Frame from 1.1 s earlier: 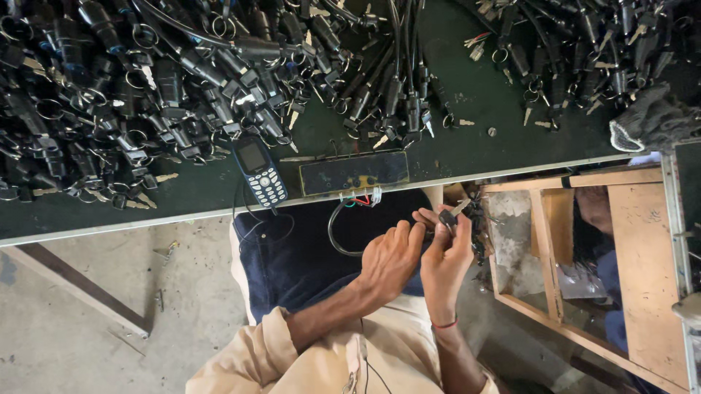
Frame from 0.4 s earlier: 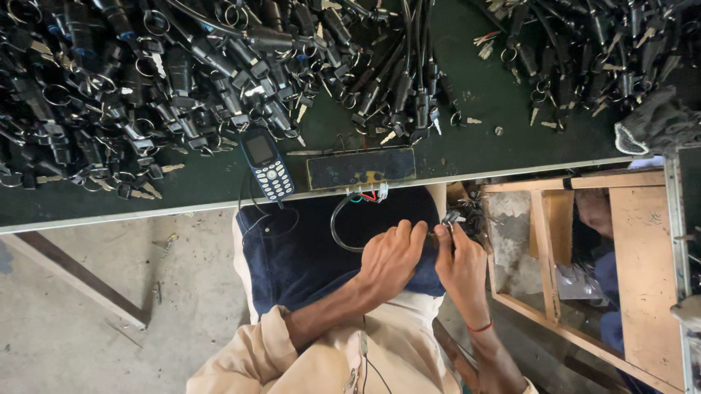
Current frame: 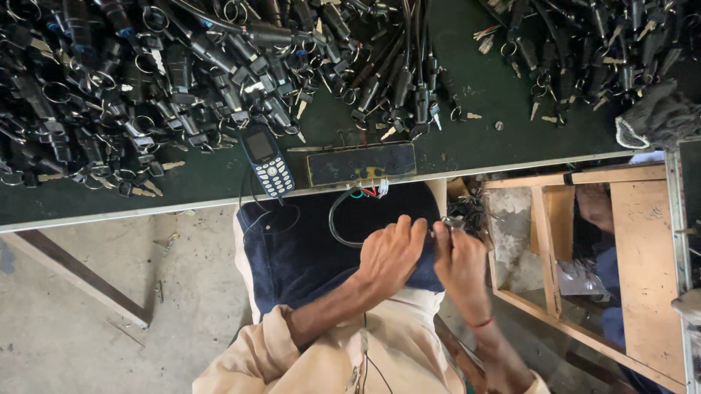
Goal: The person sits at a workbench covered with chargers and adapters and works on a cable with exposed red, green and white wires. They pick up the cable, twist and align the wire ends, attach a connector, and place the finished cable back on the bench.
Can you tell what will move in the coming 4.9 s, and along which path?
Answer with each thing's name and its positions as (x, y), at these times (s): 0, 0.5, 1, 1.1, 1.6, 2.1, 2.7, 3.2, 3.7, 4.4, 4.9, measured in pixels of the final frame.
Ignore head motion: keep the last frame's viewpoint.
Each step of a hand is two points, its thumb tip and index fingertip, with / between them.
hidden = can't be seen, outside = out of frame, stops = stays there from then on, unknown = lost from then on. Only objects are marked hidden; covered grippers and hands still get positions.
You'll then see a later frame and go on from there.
black ignition switch with cable and keys: (416, 234) (420, 246) (418, 245) (418, 245) (419, 240) (419, 239) (419, 241) (419, 238) (417, 239) (431, 230) (436, 225)
left hand: (413, 252)/(420, 228) (417, 261)/(421, 243) (416, 257)/(419, 242) (418, 257)/(420, 245) (412, 253)/(415, 239) (413, 250)/(418, 235) (415, 252)/(420, 236) (412, 248)/(415, 234) (415, 247)/(418, 235) (415, 246)/(419, 215) (422, 241)/(417, 230)
right hand: (439, 229)/(442, 237) (441, 236)/(444, 240) (440, 239)/(440, 241) (438, 239)/(442, 242) (437, 232)/(437, 244) (438, 232)/(440, 238) (437, 234)/(438, 237) (436, 226)/(434, 243) (433, 235)/(435, 234) (463, 210)/(455, 230) (478, 201)/(466, 228)

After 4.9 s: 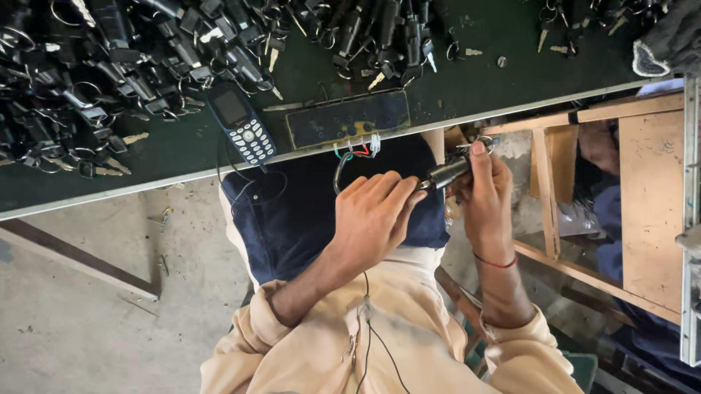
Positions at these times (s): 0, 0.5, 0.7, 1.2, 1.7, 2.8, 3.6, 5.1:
black ignition switch with cable and keys: (436, 177) (425, 167) (424, 166) (427, 180) (426, 183) (427, 184) (404, 231) (396, 12)
left hand: (422, 196)/(416, 184) (409, 178)/(408, 170) (410, 178)/(407, 170) (445, 194)/(433, 171) (436, 194)/(426, 173) (437, 198)/(431, 171) (393, 245)/(373, 214) (348, 169)/(354, 157)
right hand: (481, 147)/(468, 178) (479, 146)/(454, 173) (478, 143)/(455, 176) (457, 161)/(458, 181) (451, 162)/(458, 188) (460, 166)/(455, 193) (437, 236)/(438, 217) outside

